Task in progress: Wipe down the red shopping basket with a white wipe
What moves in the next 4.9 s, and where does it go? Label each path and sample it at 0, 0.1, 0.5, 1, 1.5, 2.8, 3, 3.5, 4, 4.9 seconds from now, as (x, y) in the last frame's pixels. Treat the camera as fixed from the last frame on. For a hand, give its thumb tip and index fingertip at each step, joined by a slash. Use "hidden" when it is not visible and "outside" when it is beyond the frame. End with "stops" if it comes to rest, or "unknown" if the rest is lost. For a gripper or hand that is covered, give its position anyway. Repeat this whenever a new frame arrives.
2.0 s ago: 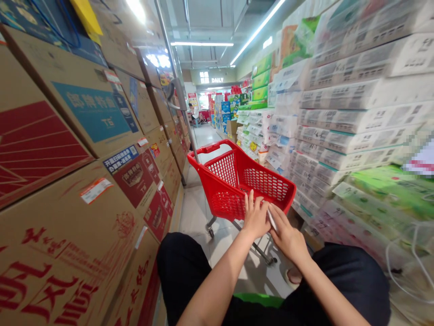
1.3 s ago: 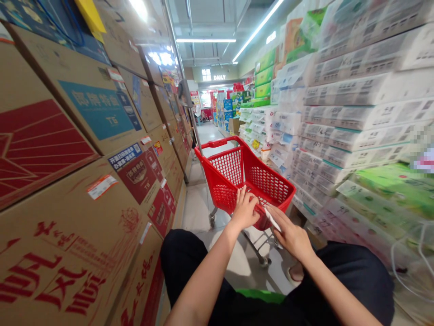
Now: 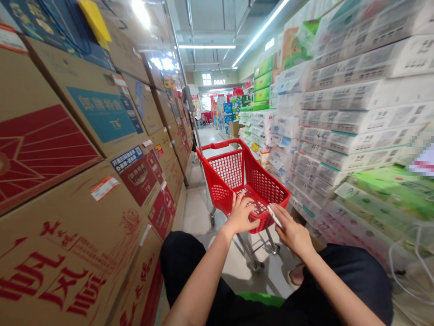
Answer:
white wipe: (274, 216) (271, 219) (279, 213) (273, 217) (259, 220) (256, 220) (251, 220) (257, 220) (265, 218) (271, 216)
left hand: (260, 222)/(256, 214) (262, 222)/(257, 212) (269, 224)/(265, 215) (263, 220)/(262, 218) (252, 222)/(250, 218) (242, 221)/(239, 217) (247, 219)/(246, 213) (251, 218)/(250, 214) (246, 219)/(245, 215) (253, 223)/(255, 217)
right hand: (279, 226)/(270, 205) (276, 229)/(267, 207) (285, 223)/(276, 202) (280, 226)/(268, 206) (264, 229)/(255, 210) (264, 230)/(252, 209) (262, 232)/(249, 209) (267, 231)/(257, 208) (272, 230)/(260, 209) (277, 225)/(265, 206)

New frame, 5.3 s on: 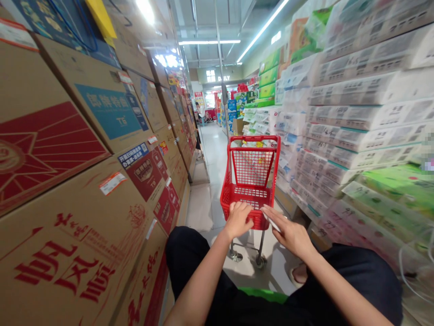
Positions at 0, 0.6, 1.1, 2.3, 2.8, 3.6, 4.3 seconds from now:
red shopping cart: (251, 185) (249, 186) (250, 185) (251, 185) (258, 182) (261, 183) (261, 184)
white wipe: (271, 220) (268, 213) (264, 215) (253, 208) (261, 199) (250, 209) (265, 195)
left hand: (250, 220)/(252, 215) (243, 218)/(244, 216) (254, 220)/(250, 215) (247, 214)/(238, 213) (249, 209)/(242, 210) (246, 208)/(243, 208) (250, 208)/(246, 204)
right hand: (278, 229)/(264, 208) (274, 220)/(261, 203) (271, 223)/(258, 205) (259, 217)/(247, 199) (263, 209)/(252, 192) (257, 217)/(244, 199) (269, 204)/(259, 188)

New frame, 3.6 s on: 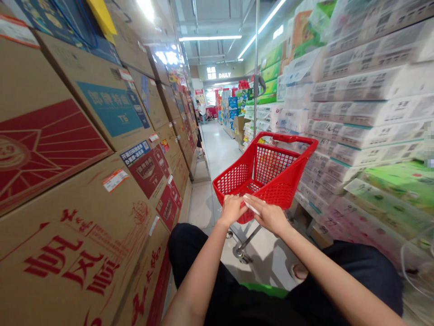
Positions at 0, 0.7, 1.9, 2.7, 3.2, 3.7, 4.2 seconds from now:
white wipe: (252, 206) (267, 192) (256, 197) (260, 194) (264, 192) (276, 188) (277, 187)
left hand: (248, 205)/(245, 205) (252, 205)/(248, 201) (244, 202)/(240, 202) (247, 197)/(243, 195) (248, 197)/(244, 196) (245, 198)/(243, 197) (264, 196)/(264, 184)
right hand: (259, 213)/(246, 196) (271, 201)/(261, 185) (263, 205)/(252, 187) (263, 203)/(254, 186) (271, 199)/(262, 183) (280, 196)/(272, 179) (281, 196)/(272, 179)

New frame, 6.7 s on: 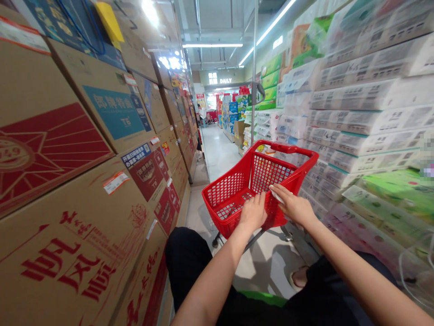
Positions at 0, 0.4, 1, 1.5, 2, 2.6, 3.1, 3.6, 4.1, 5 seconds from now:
white wipe: (277, 194) (274, 196) (281, 190) (279, 192) (279, 192) (275, 196) (271, 196) (270, 198) (265, 202) (275, 191)
left hand: (263, 210)/(264, 193) (264, 210)/(265, 193) (264, 210)/(265, 192) (264, 210)/(265, 192) (265, 211)/(265, 192) (255, 205)/(250, 205) stops
right hand: (281, 203)/(271, 186) (280, 205)/(270, 188) (284, 201)/(275, 184) (282, 202)/(272, 185) (283, 202)/(274, 184) (277, 207)/(270, 189) (276, 206)/(268, 188) (274, 207)/(267, 189) (272, 211)/(263, 192) (275, 196)/(275, 185)

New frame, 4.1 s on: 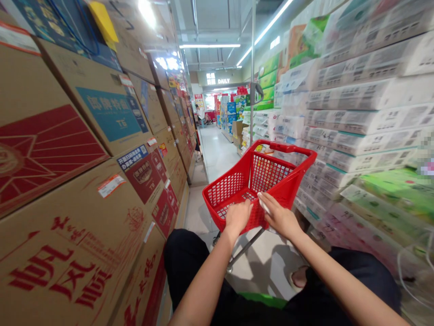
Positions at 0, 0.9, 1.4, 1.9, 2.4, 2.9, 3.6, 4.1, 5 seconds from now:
red shopping cart: (258, 187) (259, 187) (259, 186) (258, 187) (258, 188) (258, 188) (257, 187) (258, 188) (270, 187)
white wipe: (263, 203) (273, 192) (275, 188) (271, 193) (264, 201) (259, 204) (272, 195) (257, 207) (268, 205)
left hand: (253, 206)/(248, 206) (253, 206)/(248, 206) (253, 206)/(248, 207) (252, 206)/(248, 207) (252, 206)/(248, 207) (252, 206)/(249, 206) (251, 208)/(248, 207) (247, 211)/(242, 209) (258, 213)/(253, 209)
right hand: (270, 212)/(261, 193) (274, 197)/(273, 186) (273, 190)/(275, 186) (268, 194)/(269, 189) (262, 197)/(264, 197) (260, 201)/(260, 198) (268, 192)/(270, 191) (254, 203)/(255, 200) (267, 203)/(268, 200)

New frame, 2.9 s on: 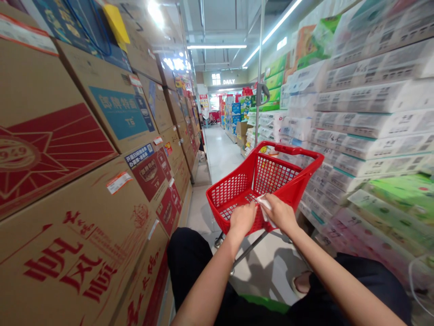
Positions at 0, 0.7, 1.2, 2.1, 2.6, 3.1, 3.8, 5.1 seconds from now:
red shopping cart: (263, 189) (262, 189) (264, 190) (275, 190) stops
white wipe: (264, 206) (277, 198) (261, 209) (273, 207) (284, 202) (285, 201) (275, 204) (261, 215)
left hand: (257, 208)/(253, 208) (256, 209)/(252, 208) (252, 213)/(246, 210) (263, 215)/(258, 211) (269, 215)/(263, 211) (266, 216)/(260, 212) (263, 213)/(255, 204) (255, 214)/(255, 202)
right hand: (264, 203)/(265, 200) (274, 194)/(275, 193) (259, 205)/(260, 202) (272, 205)/(273, 202) (282, 202)/(282, 199) (282, 201)/(283, 198) (272, 203)/(273, 200) (259, 214)/(258, 208)

